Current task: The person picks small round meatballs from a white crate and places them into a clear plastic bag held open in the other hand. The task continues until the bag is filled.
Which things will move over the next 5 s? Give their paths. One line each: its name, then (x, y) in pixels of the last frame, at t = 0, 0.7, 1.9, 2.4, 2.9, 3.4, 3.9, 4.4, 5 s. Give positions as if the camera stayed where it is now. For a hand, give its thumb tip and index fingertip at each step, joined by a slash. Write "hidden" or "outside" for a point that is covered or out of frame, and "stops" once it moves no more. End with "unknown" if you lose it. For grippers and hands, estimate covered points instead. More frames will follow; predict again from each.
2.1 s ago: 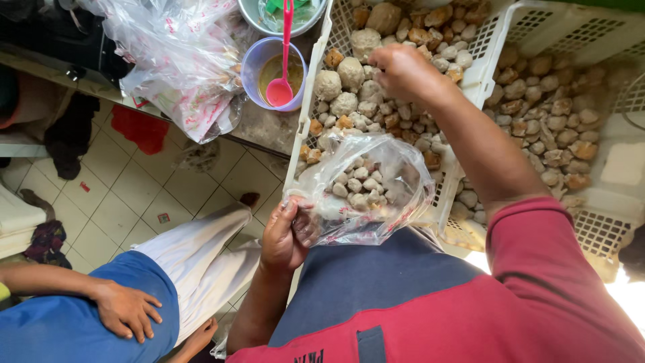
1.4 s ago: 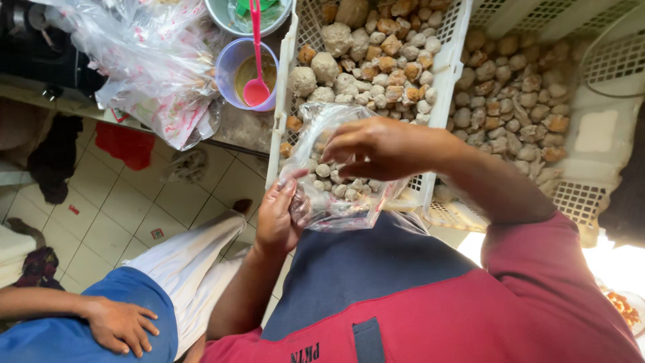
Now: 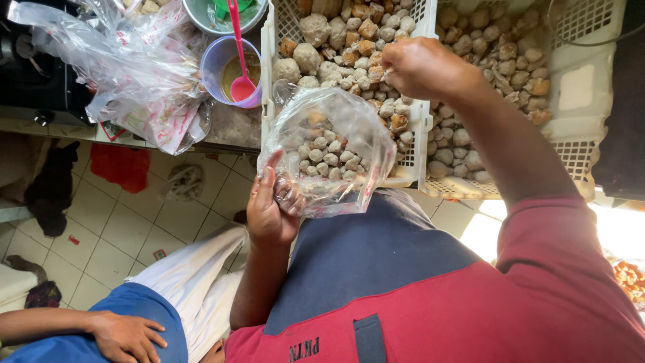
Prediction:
clear plastic bag: (329, 153) (309, 156) (300, 159) (322, 161) (317, 162) (316, 157) (310, 158) (307, 155) (301, 161)
left hand: (267, 169)/(278, 153) (257, 164)/(270, 148) (250, 172)/(264, 155) (264, 169)/(278, 152) (261, 169)/(275, 151) (256, 169)/(271, 151) (259, 167)/(272, 148) (257, 168)/(270, 150) (250, 171)/(264, 150)
right hand: (385, 79)/(390, 71) (401, 78)/(405, 80) (354, 157)/(353, 156) (386, 92)/(397, 84) (305, 140)/(301, 137) (397, 116)/(387, 112) (327, 133)/(317, 127) (385, 113)/(379, 106) (310, 152)/(301, 146)

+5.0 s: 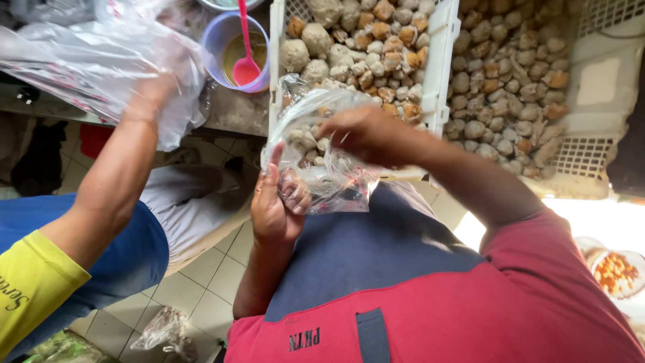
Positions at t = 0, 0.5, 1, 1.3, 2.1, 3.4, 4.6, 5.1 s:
left hand: (269, 165)/(281, 143) (270, 165)/(283, 144) (271, 166)/(283, 143) (271, 169)/(283, 148) (282, 161)/(295, 139) (269, 172)/(282, 150) (259, 174)/(272, 153) (263, 172)/(277, 150)
right hand: (331, 144)/(322, 138) (413, 83)/(418, 88) (321, 134)/(308, 123) (413, 87)/(403, 83) (350, 126)/(342, 114) (328, 164)/(316, 150) (418, 71)/(408, 73) (415, 108)/(403, 86)

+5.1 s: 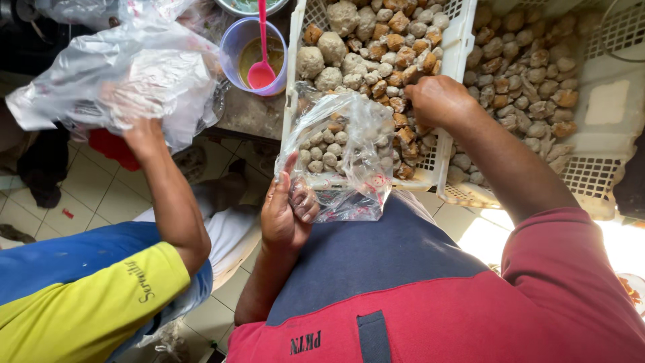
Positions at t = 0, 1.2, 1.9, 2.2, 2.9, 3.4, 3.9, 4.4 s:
clear plastic bag: (339, 154) (337, 157) (336, 158) (338, 156) (333, 158) (348, 164) stops
left hand: (281, 175)/(295, 155) (276, 175)/(289, 156) (279, 175)/(293, 154) (279, 175)/(292, 156) (285, 170)/(299, 149) (283, 188)/(296, 170) (288, 186)/(302, 166) (280, 194)/(298, 188)
right hand: (427, 120)/(416, 98) (433, 114)/(437, 108) (385, 76)/(389, 85) (397, 97)/(397, 98) (346, 166)/(333, 155) (372, 97)/(376, 101) (406, 55)/(407, 46) (390, 69)/(386, 66)

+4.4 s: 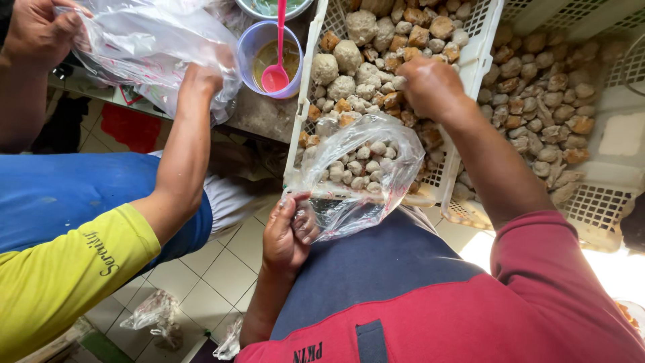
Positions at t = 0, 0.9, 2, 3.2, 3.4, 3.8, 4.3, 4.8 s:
clear plastic bag: (359, 173) (344, 174) (346, 168) (349, 163) (350, 163) (346, 164) (355, 177) (353, 170)
left hand: (289, 199)/(306, 194) (282, 199)/(297, 184) (285, 186)/(302, 167) (283, 177)/(299, 159) (285, 181)/(302, 166) (299, 184)/(316, 169) (289, 201)/(303, 185) (297, 188)/(314, 170)
right hand: (405, 82)/(402, 78) (372, 159)/(365, 154) (383, 120)/(379, 117) (422, 113)/(415, 107) (416, 99)/(425, 105) (374, 185)/(366, 173) (406, 49)/(403, 47) (379, 124)/(371, 123)

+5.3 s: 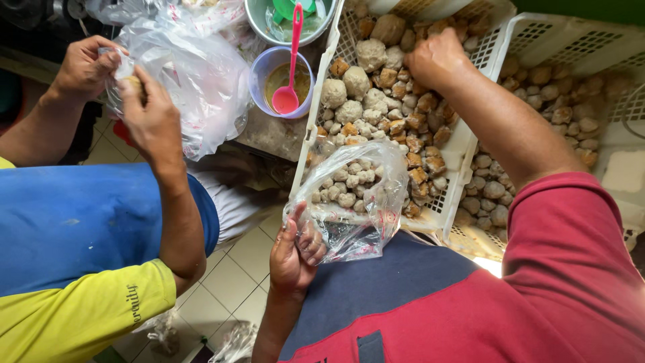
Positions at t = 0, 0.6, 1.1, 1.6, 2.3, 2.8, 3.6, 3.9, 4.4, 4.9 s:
clear plastic bag: (351, 197) (351, 189) (345, 197) (345, 200) (344, 196) (342, 198) (343, 194) (336, 192) (342, 195) (342, 196)
left hand: (287, 222)/(303, 204) (300, 202)/(318, 184) (290, 220)/(308, 208) (277, 228)/(294, 217) (282, 212)/(298, 193) (278, 223)/(292, 204) (290, 204)/(306, 182) (287, 202)/(303, 181) (278, 217)/(293, 198) (278, 222)/(292, 202)
right hand: (415, 63)/(419, 64) (399, 166)/(376, 143) (359, 208)/(355, 201) (465, 68)/(461, 65) (390, 133)/(386, 137) (467, 59)/(462, 49) (377, 180)/(357, 163) (346, 191)/(348, 179) (453, 64)/(427, 53) (434, 76)/(416, 64)

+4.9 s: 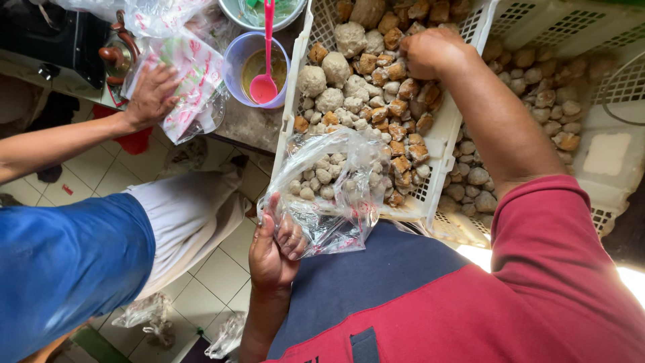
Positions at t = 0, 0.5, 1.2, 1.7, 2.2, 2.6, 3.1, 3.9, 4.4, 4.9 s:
clear plastic bag: (328, 189) (326, 185) (329, 187) (325, 187) (329, 183) (384, 123) (379, 81) (369, 77) (368, 83) (375, 70)
left hand: (263, 217)/(277, 196) (270, 201)/(285, 181) (264, 211)/(279, 190) (270, 203)/(284, 182) (273, 193)/(292, 176) (289, 81)/(298, 113) (341, 86)/(342, 77) (328, 63)/(345, 56) (329, 73)/(337, 51) (337, 79)/(337, 62)
right hand: (420, 62)/(402, 48) (365, 177)/(352, 174) (425, 56)/(417, 42) (349, 179)/(335, 170) (352, 167)/(343, 131) (422, 60)/(419, 62) (448, 43)/(453, 49) (369, 121)/(368, 115) (372, 137)/(369, 127) (359, 76)/(360, 65)

